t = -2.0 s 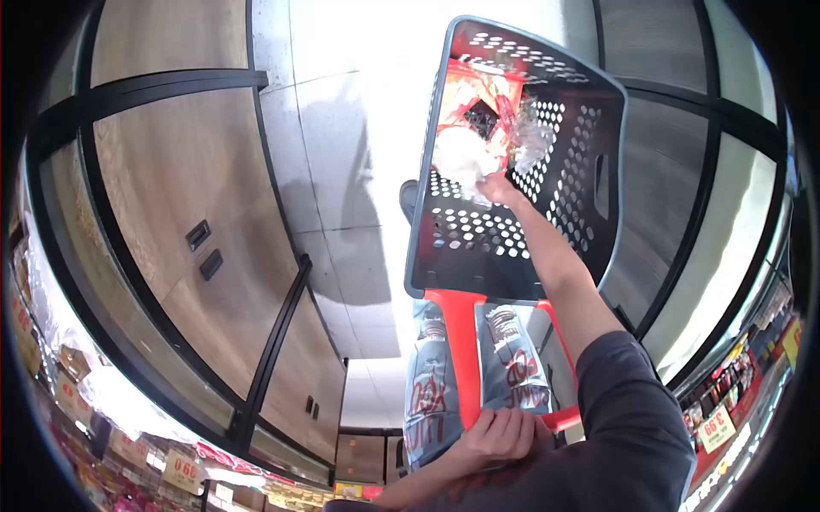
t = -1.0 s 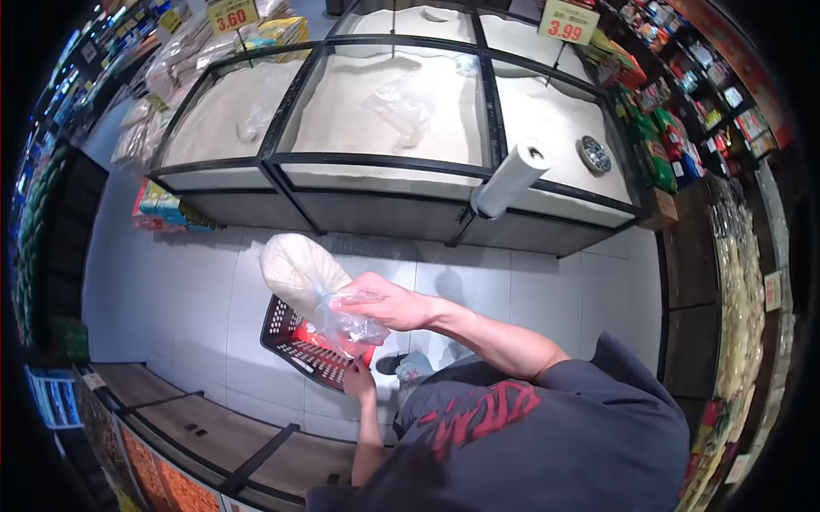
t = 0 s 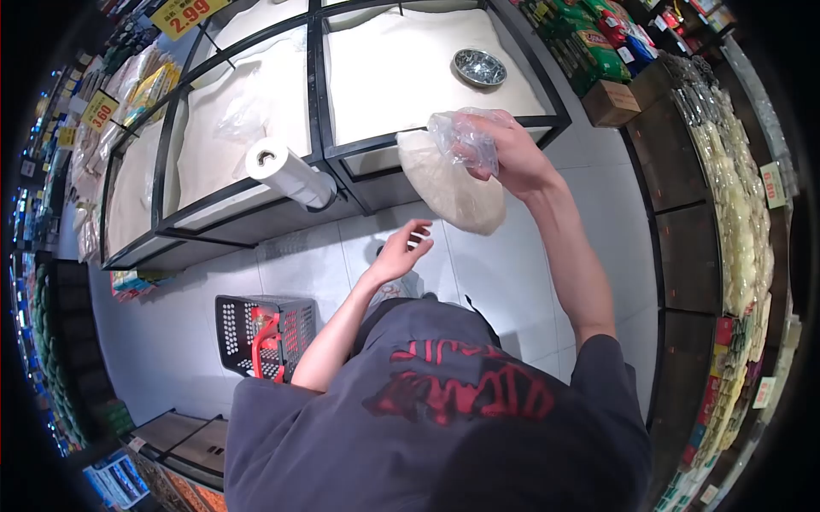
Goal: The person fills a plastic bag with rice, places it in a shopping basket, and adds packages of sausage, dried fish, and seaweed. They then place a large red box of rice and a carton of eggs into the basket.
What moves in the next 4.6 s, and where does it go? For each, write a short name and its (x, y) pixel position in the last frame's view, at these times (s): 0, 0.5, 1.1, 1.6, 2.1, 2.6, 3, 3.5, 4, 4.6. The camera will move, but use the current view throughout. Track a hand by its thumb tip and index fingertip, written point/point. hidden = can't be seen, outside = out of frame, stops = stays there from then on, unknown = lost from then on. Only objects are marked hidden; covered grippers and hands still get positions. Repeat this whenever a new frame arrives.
clear plastic bag for rice: (451, 173) (434, 87) (418, 59) (426, 58) (411, 98) (416, 78) (403, 40) (400, 14) (402, 11) (400, 1)
left hand: (431, 239)/(430, 225) (364, 89)/(392, 85) (387, 49)/(410, 54) (426, 66)/(407, 57) (400, 90)/(399, 96) (391, 56)/(394, 59) (376, 10)/(376, 14) outside outside outside
right hand: (460, 115)/(448, 133) (442, 12)/(436, 20) outside outside/(418, 7) (449, 92)/(447, 86) (441, 55)/(445, 58) (435, 11)/(435, 14) outside outside outside

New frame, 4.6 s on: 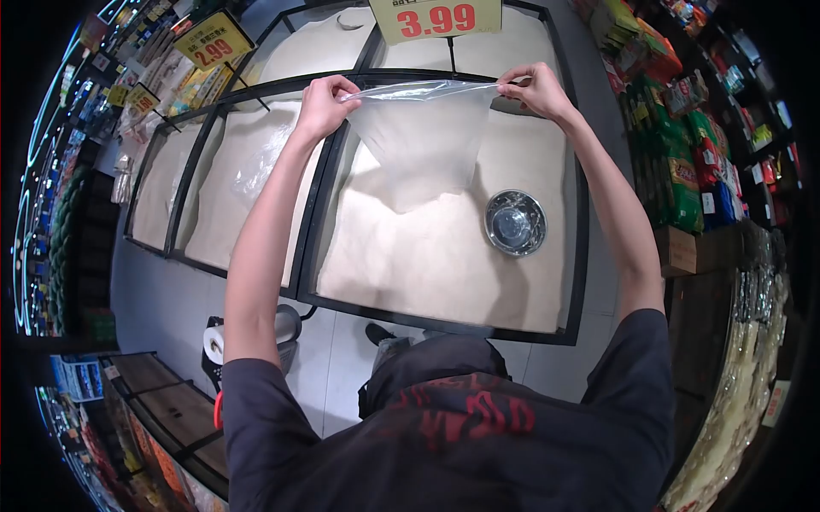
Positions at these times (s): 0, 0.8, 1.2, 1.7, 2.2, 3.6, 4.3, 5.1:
shopping basket with red handle: (218, 365) (218, 365) (218, 365) (218, 365) (218, 365) (200, 362) (201, 357) (211, 354)
clear plastic bag for rice: (420, 138) (431, 140) (443, 154) (448, 245) (448, 245) hidden hidden hidden
left hand: (361, 102)/(356, 97) (354, 105)/(355, 99) (373, 161)/(374, 157) (335, 420)/(333, 414) (305, 463)/(302, 459) (183, 394)/(189, 396) (181, 389)/(181, 393) (189, 392)/(189, 391)
right hand: (499, 91)/(499, 89) (502, 82)/(508, 88) (499, 136)/(501, 136) (428, 344)/(428, 334) (258, 431)/(250, 430) (186, 393)/(186, 390) (209, 355)/(210, 349) (222, 358)/(221, 348)

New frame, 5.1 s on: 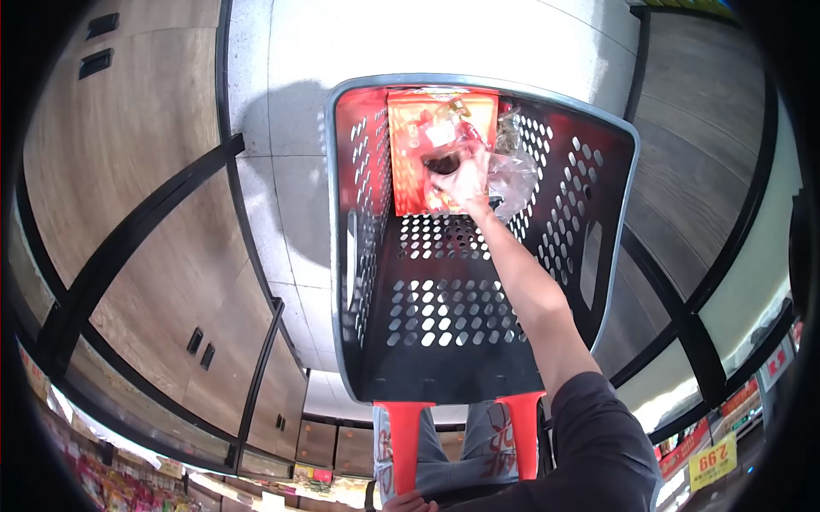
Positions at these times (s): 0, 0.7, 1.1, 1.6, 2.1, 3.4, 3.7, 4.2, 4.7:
shopping basket with red handle: (474, 237) (470, 265) (480, 314) (486, 308) (486, 308) hidden hidden hidden hidden
sausage pack with gold top: (469, 138) (486, 178) hidden hidden hidden hidden hidden hidden hidden
dark dried food pack with red label: (445, 160) (454, 200) (532, 294) (273, 467) (136, 436) hidden hidden hidden hidden
left hand: (433, 504)/(434, 501) outside outside outside unknown
right hand: (431, 175)/(458, 151) (437, 242)/(444, 219) unknown

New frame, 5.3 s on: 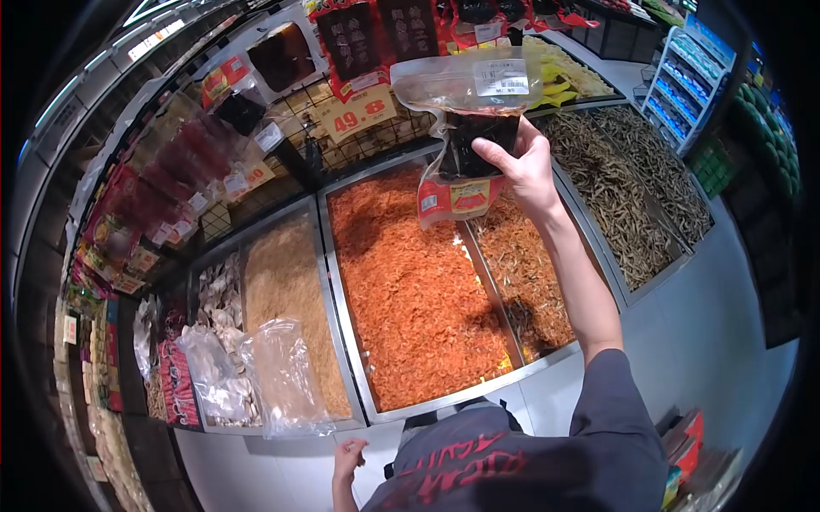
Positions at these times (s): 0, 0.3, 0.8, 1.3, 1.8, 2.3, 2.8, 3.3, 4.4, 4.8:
dark dried food pack with red label: (471, 141) (465, 125) (510, 152) (348, 161) (256, 252) (254, 277) (210, 180) (208, 134) (220, 126) (216, 123)
left hand: (364, 442)/(367, 445) (395, 500)/(395, 498) (378, 451)/(380, 449) (366, 475)/(367, 475) (262, 332)/(231, 292) (216, 267)/(217, 257) (184, 153)/(171, 142) (188, 106)/(165, 96) (195, 114)/(182, 96) (221, 148)/(213, 109)
right hand: (476, 144)/(480, 114) (490, 110)/(461, 110) (524, 140)/(458, 122) (381, 138)/(345, 146) (278, 238)/(268, 228) (288, 300)/(316, 218) (241, 201)/(238, 202) (234, 156)/(231, 148) (251, 148)/(245, 139) (289, 216)/(309, 186)

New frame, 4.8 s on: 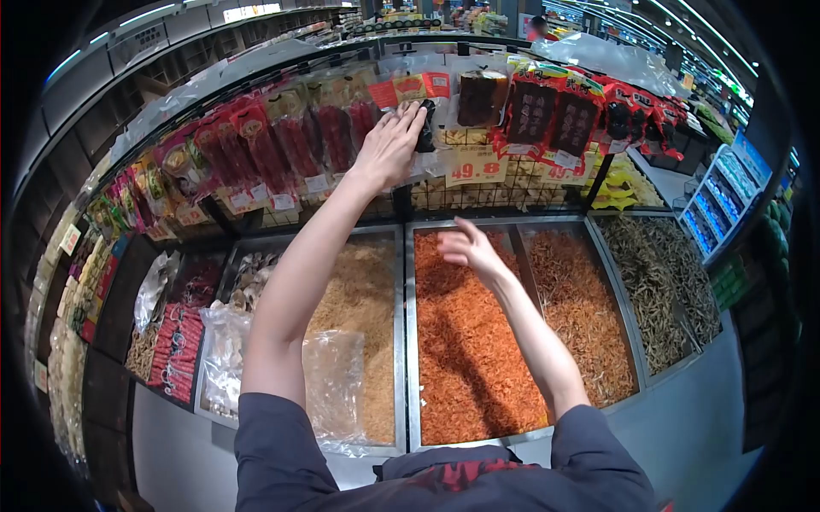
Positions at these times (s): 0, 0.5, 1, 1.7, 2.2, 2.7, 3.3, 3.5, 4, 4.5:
left hand: (409, 148)/(423, 108) (435, 137)/(425, 103) (438, 462)/(466, 465) outside outside outside outside outside outside outside
right hand: (446, 239)/(458, 219) (559, 444)/(551, 429) outside outside outside outside outside outside outside unknown

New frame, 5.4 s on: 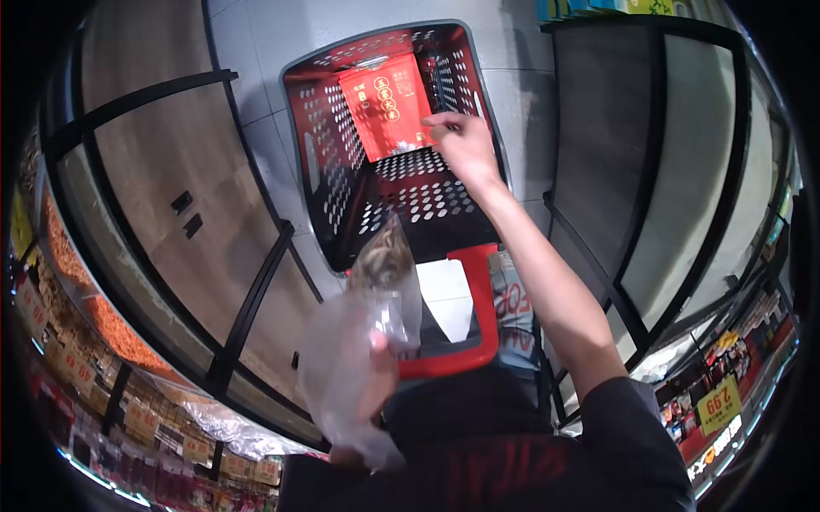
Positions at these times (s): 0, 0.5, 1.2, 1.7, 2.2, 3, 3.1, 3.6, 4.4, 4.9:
clear bag of dried fish: (372, 314) (394, 265) (386, 259) (417, 249) (240, 336) (272, 427) (272, 417) (306, 415) (328, 425) (328, 422)
sausage pack with red top: (432, 84) (432, 84) (425, 87) (345, 258) outside outside outside (220, 504) (190, 504) (190, 504)
left hand: (390, 328)/(389, 316) (410, 314)/(403, 309) (411, 291)/(403, 288) (394, 296)/(400, 283) outside/(316, 510) outside (275, 497)/(276, 492) (285, 471)/(286, 463) (297, 473)/(290, 465) (297, 471)/(289, 462)
right hand: (437, 130)/(430, 127) (430, 131)/(436, 128) (439, 122)/(440, 125) (407, 221)/(419, 210) outside outside outside (220, 510)/(215, 505) (187, 508)/(187, 504) (188, 510)/(187, 505)

